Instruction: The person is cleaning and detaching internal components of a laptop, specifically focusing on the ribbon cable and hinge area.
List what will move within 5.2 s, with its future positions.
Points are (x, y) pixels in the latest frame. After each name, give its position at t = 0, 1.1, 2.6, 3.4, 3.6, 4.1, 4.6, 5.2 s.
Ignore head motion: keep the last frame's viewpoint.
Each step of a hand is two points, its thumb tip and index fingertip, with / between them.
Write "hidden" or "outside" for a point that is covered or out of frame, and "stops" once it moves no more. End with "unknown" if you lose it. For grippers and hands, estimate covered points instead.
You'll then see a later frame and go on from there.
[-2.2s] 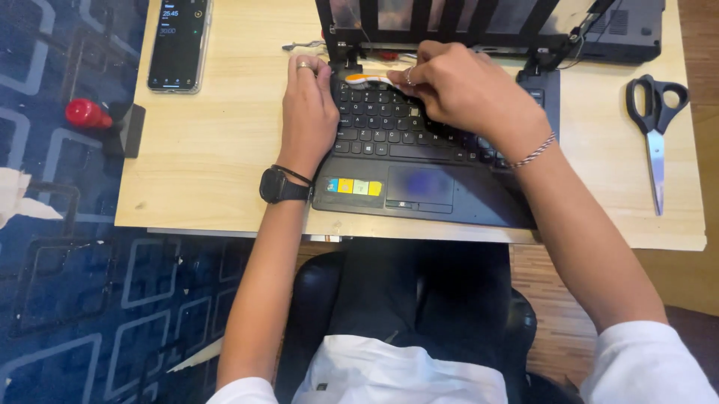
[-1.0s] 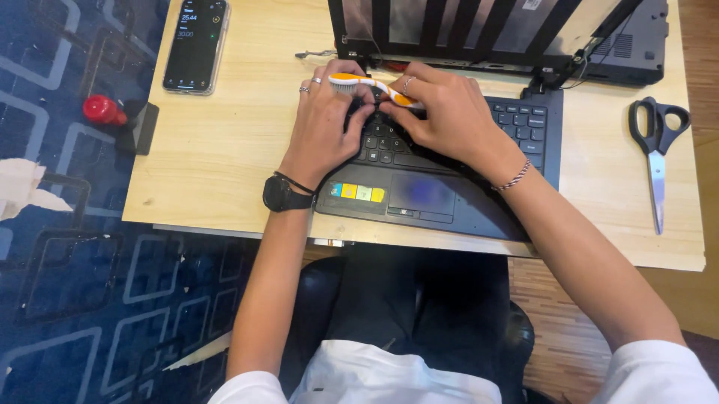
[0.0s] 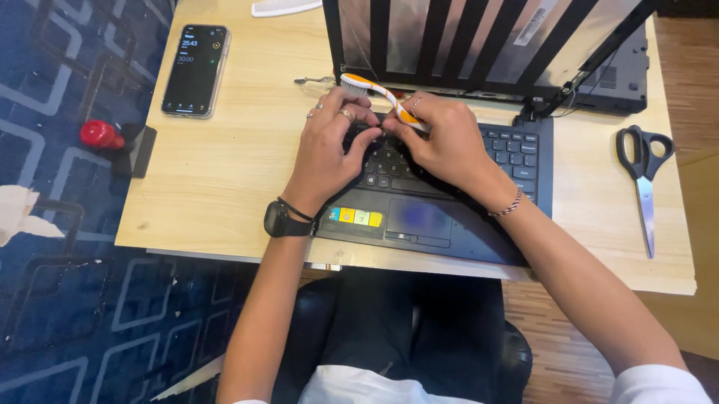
orange and white toothbrush: (386, 94) (406, 90) (446, 66) (437, 79) (433, 82) stops
left hand: (381, 128)/(373, 128) (352, 118)/(327, 98) (351, 118)/(336, 112) (389, 126)/(385, 124) (371, 134)/(379, 126) (365, 139)/(387, 122) (372, 135)/(383, 117) (373, 127)/(382, 117)
right hand: (391, 124)/(392, 123) (415, 110)/(416, 111) (455, 89)/(450, 89) (450, 96)/(447, 92) (447, 98)/(444, 95) (447, 98)/(444, 94) (445, 102)/(441, 97) (443, 103)/(441, 101)

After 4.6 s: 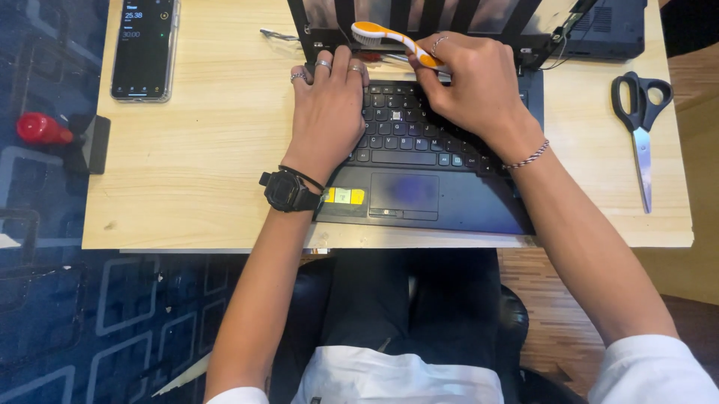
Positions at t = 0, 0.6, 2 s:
orange and white toothbrush: (403, 39) (404, 40) (396, 86)
left hand: (346, 104)/(356, 83) (347, 96)/(356, 84) (330, 95)/(332, 92)
right hand: (422, 59)/(416, 55) (419, 62)/(418, 60) (418, 89)/(395, 75)

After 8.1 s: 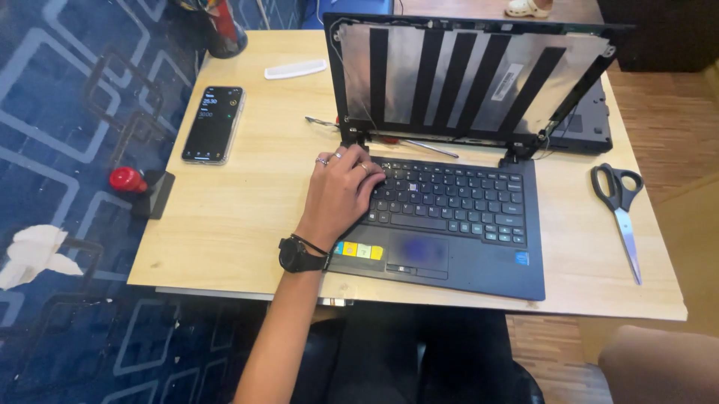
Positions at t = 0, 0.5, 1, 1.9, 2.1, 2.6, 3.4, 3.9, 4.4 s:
orange and white toothbrush: hidden hidden hidden (466, 155) (462, 153) (457, 158) (459, 157) (449, 168) (454, 162)
left hand: (385, 174)/(379, 176) (382, 163)/(376, 165) (385, 165)/(380, 166) (389, 166)/(384, 167) (385, 168)/(385, 169) (389, 186)/(385, 170) (396, 188)/(380, 173) (388, 175)/(384, 172) (382, 176)/(392, 171)

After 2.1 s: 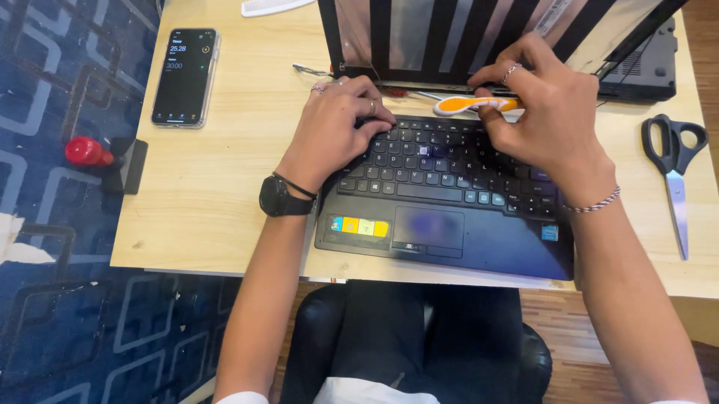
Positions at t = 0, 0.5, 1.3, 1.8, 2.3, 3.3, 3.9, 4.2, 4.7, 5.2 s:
orange and white toothbrush: (485, 102) (479, 108) (481, 106) (469, 121) (475, 114) (468, 112) (467, 110) (466, 109) (461, 110) (458, 109)
left hand: (389, 123)/(390, 124) (395, 146)/(389, 126) (403, 148)/(384, 129) (394, 132)/(389, 128) (386, 133)/(398, 126) (399, 126)/(394, 114) (385, 151)/(418, 108) (396, 137)/(415, 107) (390, 159)/(408, 109) (387, 152)/(409, 107)
right hand: (488, 96)/(478, 83) (492, 96)/(481, 85) (503, 94)/(483, 82) (491, 102)/(471, 94) (498, 93)/(478, 88) (493, 91)/(476, 89) (493, 93)/(478, 87) (496, 94)/(480, 88) (486, 89)/(475, 82) (485, 91)/(475, 82)

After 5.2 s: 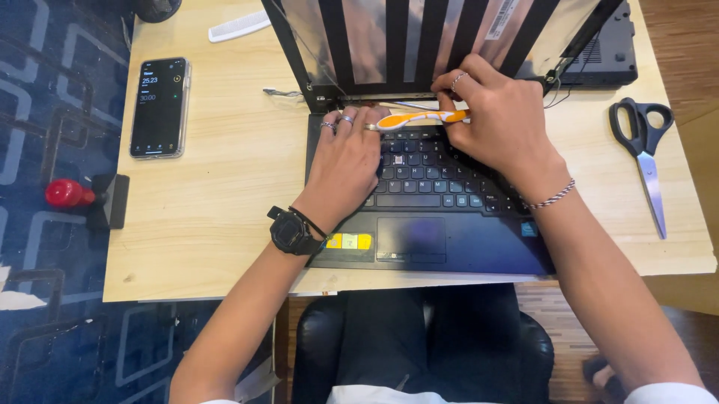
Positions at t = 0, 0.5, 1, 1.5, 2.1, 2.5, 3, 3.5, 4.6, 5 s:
orange and white toothbrush: (428, 114) (417, 127) (421, 125) (422, 123) (424, 117) (419, 122) (422, 121) (421, 99) (398, 128) (402, 127)
left hand: (365, 161)/(381, 116) (362, 164)/(385, 132) (358, 155)/(388, 124) (375, 146)/(385, 123) (380, 144)/(385, 124) (392, 138)/(395, 119) (384, 147)/(380, 135) (359, 138)/(359, 121) (360, 148)/(359, 125) (360, 147)/(358, 125)
right hand: (452, 95)/(441, 87) (429, 107)/(429, 101) (429, 105)/(428, 100) (431, 105)/(430, 99) (432, 109)/(436, 104) (431, 111)/(438, 105) (430, 111)/(432, 103) (443, 115)/(431, 99) (423, 135)/(409, 129) (426, 136)/(414, 130)

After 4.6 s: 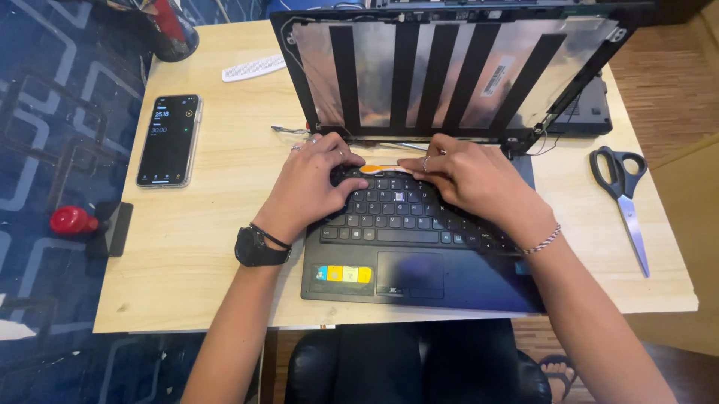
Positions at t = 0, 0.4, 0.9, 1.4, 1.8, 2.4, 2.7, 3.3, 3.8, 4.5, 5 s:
orange and white toothbrush: (399, 168) (403, 167) (402, 170) (417, 166) (454, 127) (443, 136) (443, 127) (444, 125) (424, 130) stops
left hand: (362, 185)/(362, 164) (363, 184)/(361, 164) (366, 183)/(362, 163) (370, 180)/(366, 164) (379, 169)/(366, 165) (377, 168)/(376, 166) (390, 170)/(392, 166) (391, 177)/(391, 170) (398, 174)/(386, 170) (394, 186)/(402, 167) (392, 192)/(407, 162)
right hand: (422, 176)/(409, 169) (426, 176)/(414, 170) (425, 176)/(413, 170) (439, 173)/(426, 166) (480, 143)/(462, 126) (469, 144)/(453, 128) (469, 140)/(455, 125) (464, 135)/(456, 126) (444, 143)/(438, 133) stops

